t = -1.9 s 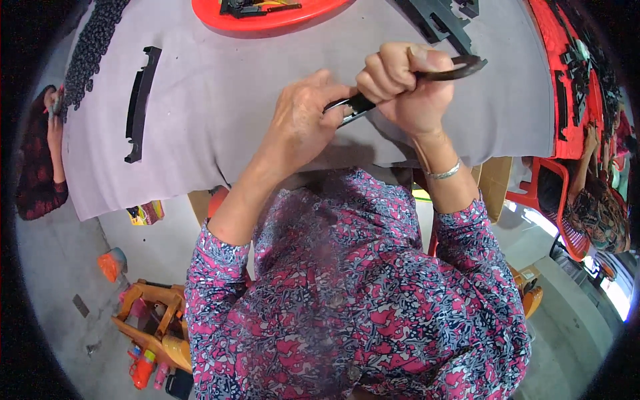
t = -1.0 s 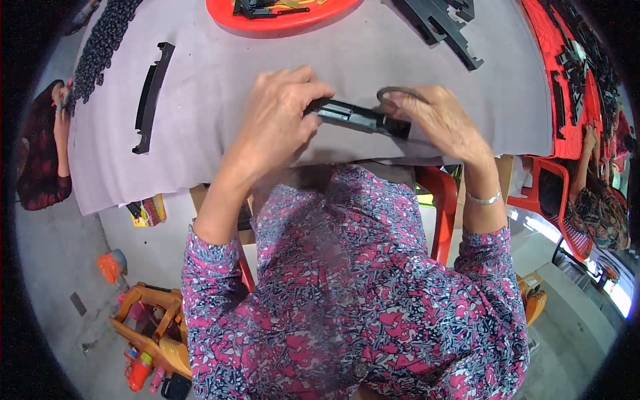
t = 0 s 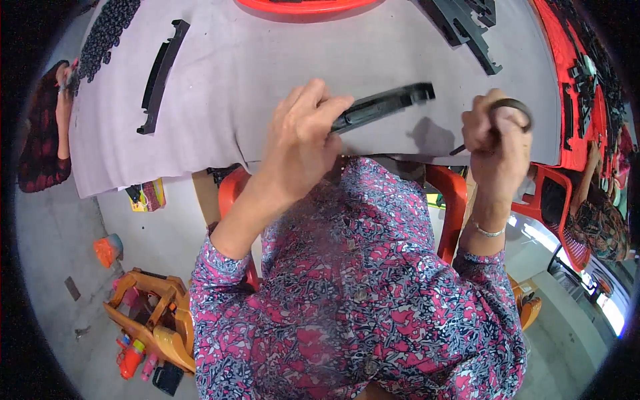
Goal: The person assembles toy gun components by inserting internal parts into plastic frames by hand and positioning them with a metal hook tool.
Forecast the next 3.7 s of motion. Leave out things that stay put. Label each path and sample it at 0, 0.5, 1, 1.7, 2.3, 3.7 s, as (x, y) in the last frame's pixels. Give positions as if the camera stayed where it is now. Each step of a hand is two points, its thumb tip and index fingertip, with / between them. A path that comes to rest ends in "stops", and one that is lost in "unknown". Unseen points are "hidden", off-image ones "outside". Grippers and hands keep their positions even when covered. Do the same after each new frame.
metal hook tool with loop handle: (490, 125) (482, 105) (458, 102) (458, 102) (454, 101) (452, 98)
left hand: (327, 135)/(345, 104) (356, 134)/(363, 108) (358, 130)/(367, 116) stops
right hand: (496, 104)/(473, 120) (531, 72)/(496, 116) (495, 61)/(468, 113) (493, 62)/(467, 113) (472, 63)/(454, 111) (471, 64)/(455, 106)

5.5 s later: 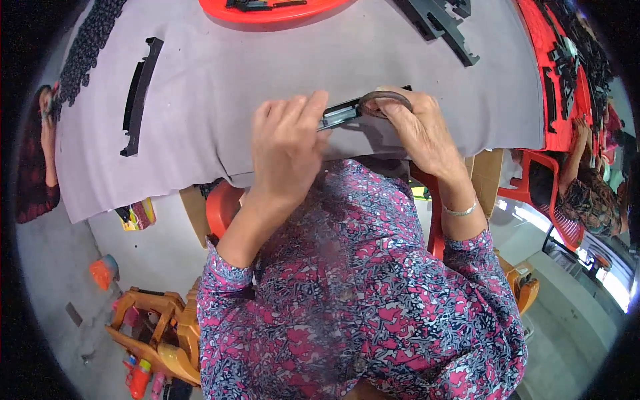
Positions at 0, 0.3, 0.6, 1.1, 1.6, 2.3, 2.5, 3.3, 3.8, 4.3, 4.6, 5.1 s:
metal hook tool with loop handle: (398, 116) (392, 117) (392, 116) (391, 116) (356, 144) (322, 168) (323, 166) (379, 95) (396, 86) (425, 83) stops
long black plastic frame: (338, 115) (333, 118) (332, 116) (331, 117) (326, 116) (326, 134) (308, 131) (145, 95) (128, 112) (104, 168) (101, 175) (101, 175)
long black plastic frame: (137, 96) (137, 96) (137, 96) (137, 96) (137, 96) (137, 96) (137, 96) (131, 96) (119, 114) (97, 173) (94, 186) (94, 186)
long black plastic frame: (415, 14) (415, 14) (415, 14) (415, 14) (415, 14) (415, 14) (415, 14) (415, 14) (415, 14) (415, 14) outside (361, 13)
left hand: (325, 130)/(323, 99) (327, 130)/(321, 106) (327, 128)/(323, 106) (325, 129)/(323, 106) (319, 131)/(318, 79) (329, 132)/(327, 80) (318, 131)/(317, 86) (160, 113)/(135, 107) (141, 138)/(121, 132) (112, 178)/(95, 182) (130, 156)/(107, 151) (260, 107)/(244, 78)
right hand: (383, 105)/(372, 103) (381, 106)/(372, 104) (381, 100)/(372, 103) (383, 97)/(373, 99) (343, 135)/(340, 128) (327, 150)/(316, 134) (329, 139)/(322, 124) (368, 77)/(375, 80) (389, 68)/(393, 70) (416, 56)/(422, 48) (419, 30)/(432, 22) (403, 69)/(415, 70)

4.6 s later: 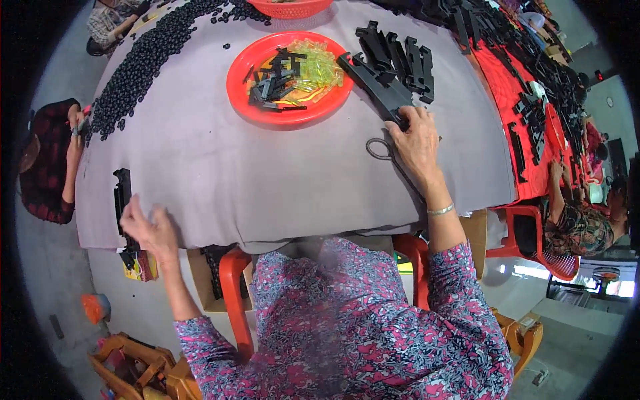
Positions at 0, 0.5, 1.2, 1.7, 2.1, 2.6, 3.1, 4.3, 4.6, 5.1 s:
long black plastic frame: (376, 92) (346, 119) (313, 176) (315, 179) (318, 181) (317, 188) (316, 188) (313, 196) (306, 200) (308, 200)
translucent green plastic insert: hidden hidden hidden hidden hidden hidden hidden (338, 192) (322, 195) (317, 196)
left hand: (155, 207)/(136, 194) (271, 189)/(260, 165) (284, 189)/(276, 174) (288, 196)/(284, 172) (295, 197)/(290, 175) (295, 200)/(289, 177) (296, 201)/(291, 179) (295, 208)/(291, 186) (302, 214)/(300, 185) (306, 213)/(311, 188)
right hand: (394, 122)/(404, 114) (379, 159)/(388, 159) (362, 179)/(369, 159) (352, 181)/(356, 159) (351, 184)/(357, 164) (354, 196)/(362, 175) (358, 92)/(364, 89) (355, 191)/(353, 185) (341, 196)/(341, 190) (331, 201)/(328, 191)

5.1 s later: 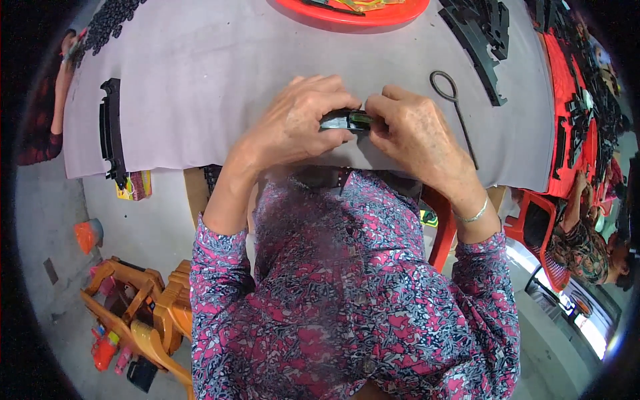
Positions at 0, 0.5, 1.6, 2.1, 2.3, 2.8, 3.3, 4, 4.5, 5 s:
long black plastic frame: (352, 122) (360, 119) (359, 118) (362, 120) (363, 120) (364, 121) (360, 123) (364, 128) (365, 123) (368, 127)
left hand: (341, 136)/(354, 107) (358, 117)/(359, 103) (348, 118)/(350, 102) (343, 137)/(345, 105) (343, 132)/(348, 109) (345, 134)/(348, 111) (345, 137)/(349, 110) (342, 142)/(349, 115) (347, 141)/(352, 113) (352, 137)/(356, 115)
right hand: (378, 129)/(376, 115) (380, 118)/(379, 113) (377, 139)/(373, 121) (450, 96)/(462, 81) (439, 89)/(454, 70) (427, 97)/(440, 78) (364, 139)/(367, 130) (364, 150)/(361, 129) (364, 144)/(369, 129) (351, 4)/outside

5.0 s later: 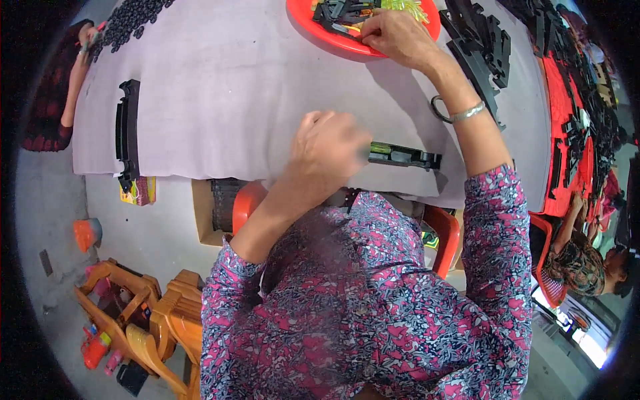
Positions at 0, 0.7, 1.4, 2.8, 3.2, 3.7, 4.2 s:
small black plastic strip: hidden (361, 39) (374, 105) (389, 145) stops
left hand: (360, 161)/(365, 140) (365, 167)/(366, 143) (360, 113)/(354, 89) (363, 159)/(365, 138) (366, 163)/(367, 143) stops
right hand: (364, 33)/(363, 27) (368, 42)/(376, 43) (381, 107)/(388, 109) (402, 144)/(407, 156) stops

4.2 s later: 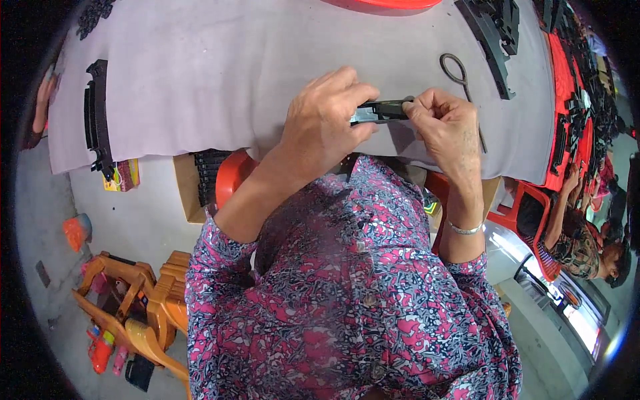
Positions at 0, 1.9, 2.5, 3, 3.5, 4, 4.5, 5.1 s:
metal hook tool with loop handle: (470, 99) (470, 99) (470, 99) (470, 99) (470, 99) (470, 99) (468, 98) (522, 112)
long black plastic frame: (381, 111) (390, 108) (387, 108) (387, 110) (386, 108) (393, 103) (398, 104) (398, 103)
left hand: (368, 127)/(372, 101) (349, 124)/(382, 113) (347, 126)/(372, 117) (345, 132)/(373, 117) (346, 129)/(371, 115) (363, 130)/(380, 107) (382, 118)/(395, 106) (377, 119)/(391, 105)
right hand: (407, 102)/(416, 117) (410, 111)/(416, 105) (390, 126)/(389, 114) (390, 130)/(386, 116) (389, 128)/(386, 115) (477, 102)/(480, 92) (464, 99)/(468, 90) (521, 101)/(505, 101)

